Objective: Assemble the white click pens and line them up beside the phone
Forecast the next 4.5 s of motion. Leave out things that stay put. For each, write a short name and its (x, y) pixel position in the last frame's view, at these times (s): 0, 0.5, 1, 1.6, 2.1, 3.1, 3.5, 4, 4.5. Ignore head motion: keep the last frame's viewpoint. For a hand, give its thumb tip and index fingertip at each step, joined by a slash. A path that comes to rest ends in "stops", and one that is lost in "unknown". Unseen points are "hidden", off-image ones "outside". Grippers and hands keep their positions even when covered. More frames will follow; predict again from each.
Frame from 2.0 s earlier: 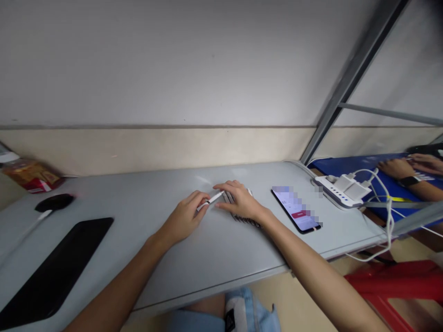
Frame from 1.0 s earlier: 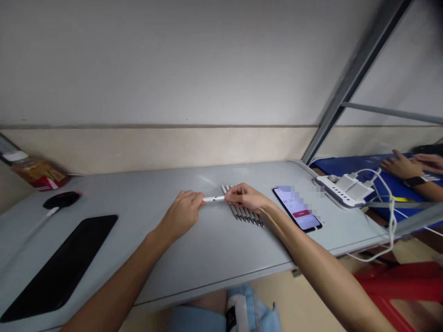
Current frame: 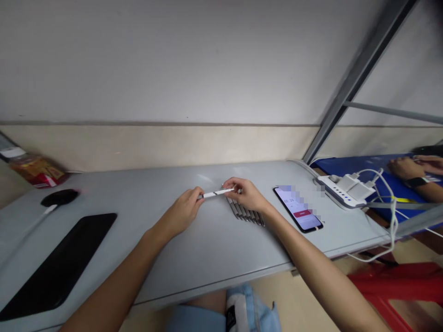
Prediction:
right hand: (224, 194)/(224, 192) (227, 188)/(225, 195) (226, 195)/(224, 192) (231, 193)/(226, 189) (239, 187)/(233, 186) (226, 195)/(226, 196) (227, 191)/(229, 199) (226, 194)/(227, 197) (224, 199)/(224, 192)

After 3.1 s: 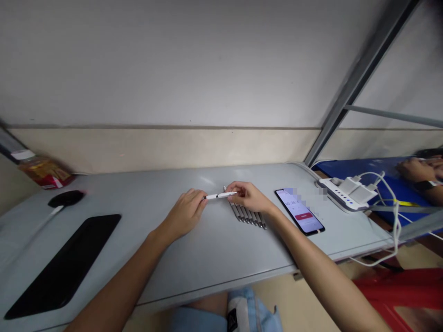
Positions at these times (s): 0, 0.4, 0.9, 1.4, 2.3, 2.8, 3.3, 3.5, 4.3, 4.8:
white click pen: (215, 196) (215, 197) (216, 196) (216, 197) (221, 189) (254, 182) (256, 183) (258, 183) (264, 209) (262, 209)
right hand: (228, 197)/(228, 198) (229, 194)/(231, 201) (228, 196)/(229, 199) (226, 201)/(226, 194) (231, 182)/(230, 187) (254, 167)/(254, 161) (257, 165)/(256, 161) (257, 164)/(257, 163) (259, 192)/(256, 192) (258, 195)/(255, 195)

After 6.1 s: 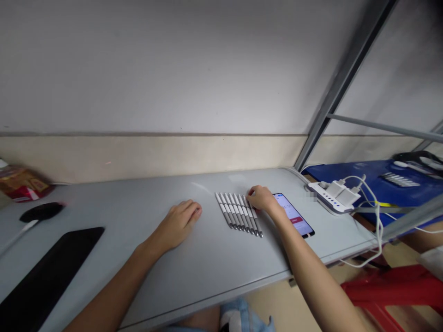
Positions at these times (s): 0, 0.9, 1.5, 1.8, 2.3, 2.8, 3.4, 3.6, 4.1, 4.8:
bunch of white click pens: (237, 213) (233, 212) (234, 208) (230, 210) (227, 199) (208, 193) (202, 198) (197, 201) (194, 204) (192, 211)
left hand: (201, 212)/(201, 216) (201, 211)/(201, 215) (200, 211)/(201, 216) (200, 211)/(202, 215) (202, 210)/(203, 215) (204, 210)/(202, 189) (205, 207)/(202, 195) (201, 206)/(199, 199) (203, 209)/(202, 203) (200, 205)/(199, 197)
right hand: (249, 199)/(248, 200) (218, 206)/(238, 186) (232, 209)/(227, 193) (231, 216)/(223, 196) (221, 203)/(220, 196) (195, 194)/(203, 185) (196, 205)/(199, 193) (191, 211)/(195, 191) (190, 218)/(196, 193) (185, 223)/(189, 198)

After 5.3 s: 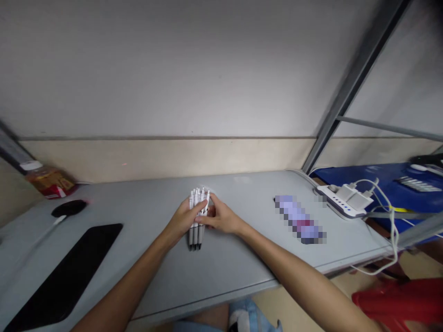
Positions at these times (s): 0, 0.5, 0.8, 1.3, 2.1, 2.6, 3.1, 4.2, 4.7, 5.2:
bunch of white click pens: (197, 219) (194, 219) (186, 224) (190, 226) stops
white click pen: (205, 211) (205, 215) (215, 210) (216, 212) (219, 221) (216, 221) (217, 222) (216, 223) (216, 222) (216, 218)
left hand: (208, 201)/(208, 201) (207, 200)/(209, 201) (202, 206)/(197, 212) (203, 205)/(192, 198) (199, 209)/(199, 201) (200, 210)/(201, 203) (191, 211)/(198, 202) (194, 212)/(195, 202) (193, 211)/(195, 202) (193, 207)/(195, 199)
right hand: (195, 223)/(198, 205) (201, 207)/(202, 201) (212, 200)/(211, 194) (213, 202)/(211, 195) (209, 218)/(206, 211) (202, 221)/(204, 210) (202, 220)/(203, 208) (202, 221)/(203, 209) (201, 221)/(202, 208) (203, 212)/(206, 202)

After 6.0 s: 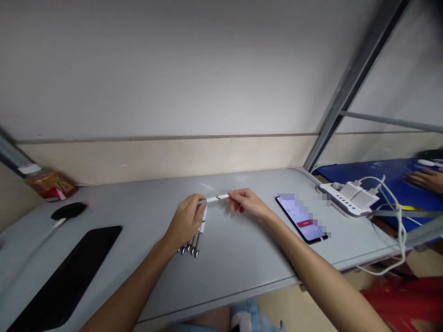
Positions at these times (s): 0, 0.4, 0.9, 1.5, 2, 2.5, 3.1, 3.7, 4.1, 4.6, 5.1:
white click pen: (215, 198) (218, 204) (218, 203) (219, 206) (219, 209) (222, 203) (219, 207) (221, 206) (220, 205) (219, 205) (216, 209)
left hand: (205, 205)/(207, 204) (207, 208)/(209, 211) (205, 207)/(206, 214) (211, 210)/(211, 212) (210, 209)/(210, 214) (207, 208)/(215, 205) (211, 210)/(213, 210) (211, 210)/(213, 212) (209, 210)/(212, 210) (209, 209)/(211, 211) (203, 210)/(206, 217)
right hand: (228, 191)/(228, 203) (230, 197)/(234, 212) (228, 204)/(225, 202) (227, 209)/(227, 206) (225, 210)/(222, 212) (237, 202)/(230, 201) (227, 209)/(221, 206) (228, 209)/(228, 209) (230, 203)/(233, 210) (230, 205)/(230, 212) (227, 209)/(227, 217)

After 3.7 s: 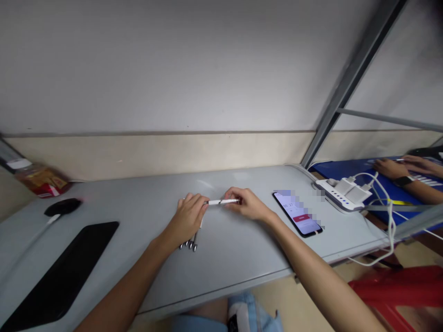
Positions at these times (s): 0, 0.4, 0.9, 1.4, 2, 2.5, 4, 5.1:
white click pen: (219, 202) (218, 201) (216, 201) (214, 205) (247, 193) (246, 195) (256, 212) hidden
white click pen: hidden hidden hidden hidden hidden hidden (200, 220) (214, 213)
left hand: (208, 206)/(211, 207) (207, 205)/(210, 206) (207, 205)/(209, 207) (201, 206)/(204, 212) (201, 211)/(205, 203) (205, 214)/(206, 206) (207, 213)/(200, 214) (214, 215)/(209, 219)
right hand: (225, 205)/(226, 205) (228, 199)/(231, 206) (228, 200)/(228, 207) (225, 204)/(225, 213) (246, 176)/(243, 175) (244, 178)/(243, 171) (248, 197)/(244, 194) (225, 209)/(218, 196)

